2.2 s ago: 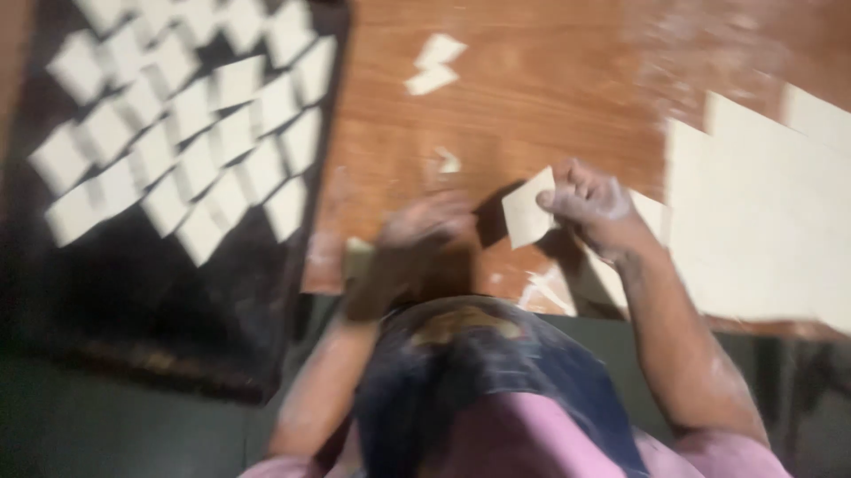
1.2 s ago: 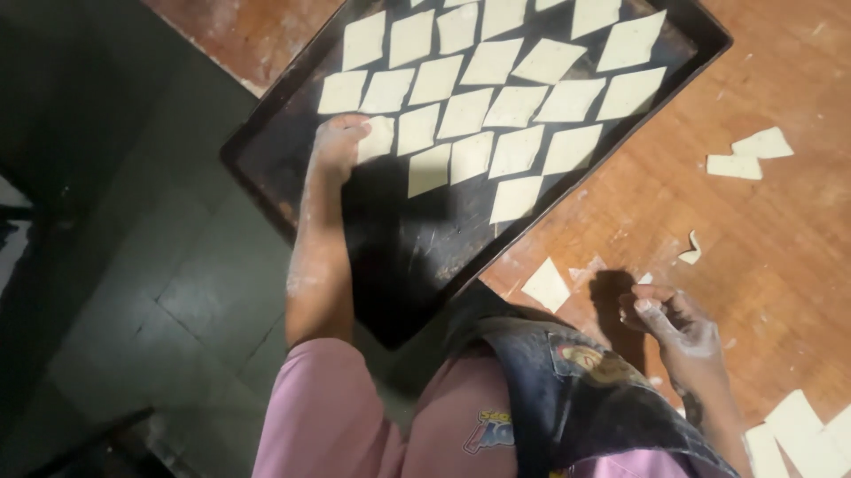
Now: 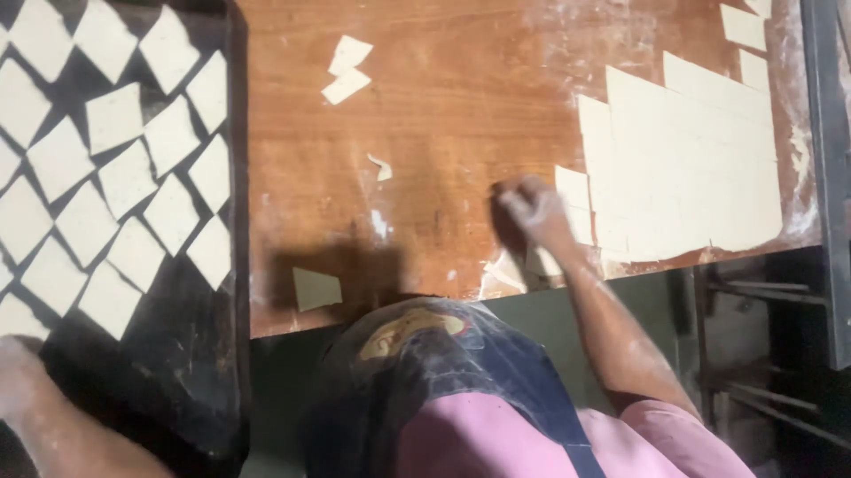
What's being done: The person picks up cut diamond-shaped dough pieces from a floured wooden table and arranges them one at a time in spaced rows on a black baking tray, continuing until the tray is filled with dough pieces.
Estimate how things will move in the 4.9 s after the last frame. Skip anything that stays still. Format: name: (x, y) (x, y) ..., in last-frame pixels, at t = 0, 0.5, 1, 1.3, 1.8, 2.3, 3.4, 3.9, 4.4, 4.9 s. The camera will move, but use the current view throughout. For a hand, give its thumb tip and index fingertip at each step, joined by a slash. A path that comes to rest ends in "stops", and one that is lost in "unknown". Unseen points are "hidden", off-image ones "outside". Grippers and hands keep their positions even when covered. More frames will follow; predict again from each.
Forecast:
diamond dough piece: (572, 187) (565, 185) (492, 198) (320, 268) (55, 375) (66, 360) hidden (79, 352) stops
diamond dough piece: hidden (552, 220) (552, 220) (552, 220) (552, 220) (552, 220) (549, 216) (398, 226) (204, 318) (182, 296)
right hand: (504, 196)/(502, 190) (569, 174)/(574, 163) (503, 192)/(499, 173) (335, 261)/(324, 236) (368, 253)/(360, 244) (409, 233)/(405, 228) (541, 206)/(553, 199) (409, 210)/(397, 205) (355, 244)/(346, 235) (402, 231)/(394, 224)

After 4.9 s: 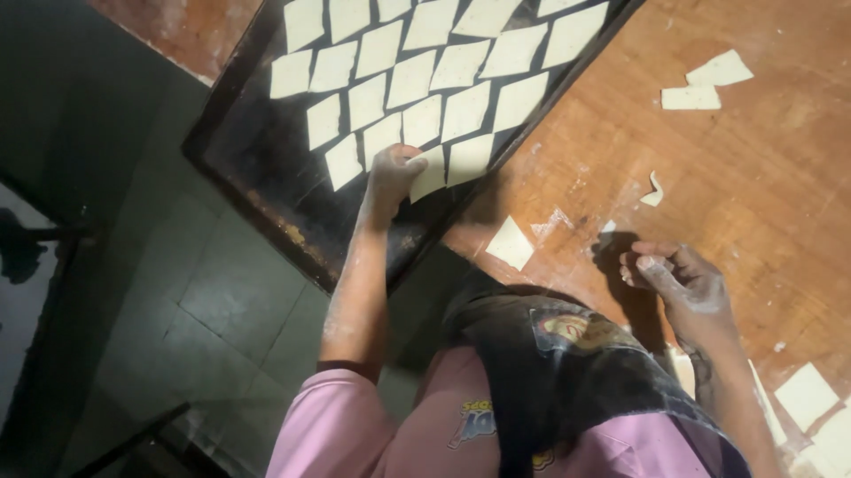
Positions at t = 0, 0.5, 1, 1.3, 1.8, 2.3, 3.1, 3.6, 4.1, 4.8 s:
diamond dough piece: (806, 396) (806, 396) (804, 388) (807, 388) (594, 243) (407, 219) (437, 210) (431, 201) stops
diamond dough piece: (758, 400) (758, 400) (758, 400) (758, 400) (758, 400) (758, 400) (758, 400) (758, 400) (751, 372) (660, 294)
left hand: (424, 161)/(423, 157) (421, 173)/(413, 166) (446, 171)/(443, 162) (487, 183)/(483, 169) (597, 249)/(598, 233) (409, 209)/(413, 198) (428, 197)/(422, 190) (428, 208)/(415, 198) (545, 216)/(534, 202) (670, 283)/(669, 282)
right hand: (647, 262)/(640, 250) outside (823, 387)/(848, 375) (828, 389)/(841, 393) (651, 243)/(643, 227) (620, 256)/(616, 247) (678, 280)/(675, 269) outside (751, 379)/(779, 376) (684, 290)/(673, 279)

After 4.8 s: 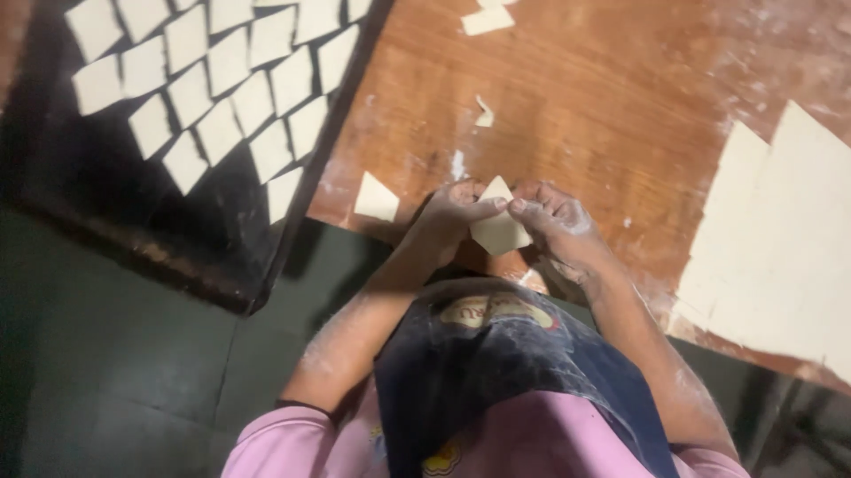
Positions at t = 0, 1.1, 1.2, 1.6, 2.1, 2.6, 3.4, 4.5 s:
diamond dough piece: (499, 219) (289, 195) (267, 199) (227, 195) (243, 177) (234, 180) (247, 174) (247, 174)
torn dough scrap: hidden (577, 154) (582, 161) (550, 156) (550, 156) (550, 156) (550, 156) hidden
trapezoid dough scrap: (375, 199) (375, 199) (375, 199) (375, 199) (375, 199) (375, 199) (375, 199) (498, 128)
left hand: (500, 205)/(506, 207) (266, 194)/(274, 179) (254, 199)/(260, 186) (211, 191)/(220, 175) (228, 169)/(239, 161) (208, 173)/(206, 164) (335, 139)/(318, 127) (493, 122)/(488, 118)
right hand: (516, 209)/(508, 203) (584, 158)/(594, 153) (594, 171)/(593, 167) (536, 210)/(545, 204) (516, 228)/(525, 224) (507, 230)/(516, 225) (652, 245)/(653, 238) outside

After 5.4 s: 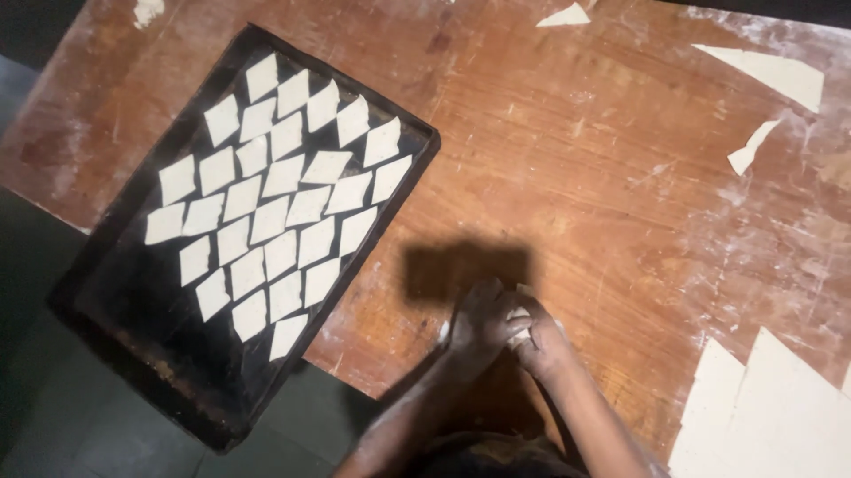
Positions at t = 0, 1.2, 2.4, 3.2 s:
diamond dough piece: (718, 376) (718, 376) (726, 393) outside
bunch of dough scraps: (519, 325) (790, 106) hidden hidden
left hand: (526, 320)/(519, 302) (363, 303)/(350, 298) (588, 452)/(574, 442) (577, 472)/(586, 449)
right hand: (522, 296)/(514, 294) (638, 333)/(634, 330) (737, 393)/(747, 375) outside/(625, 470)

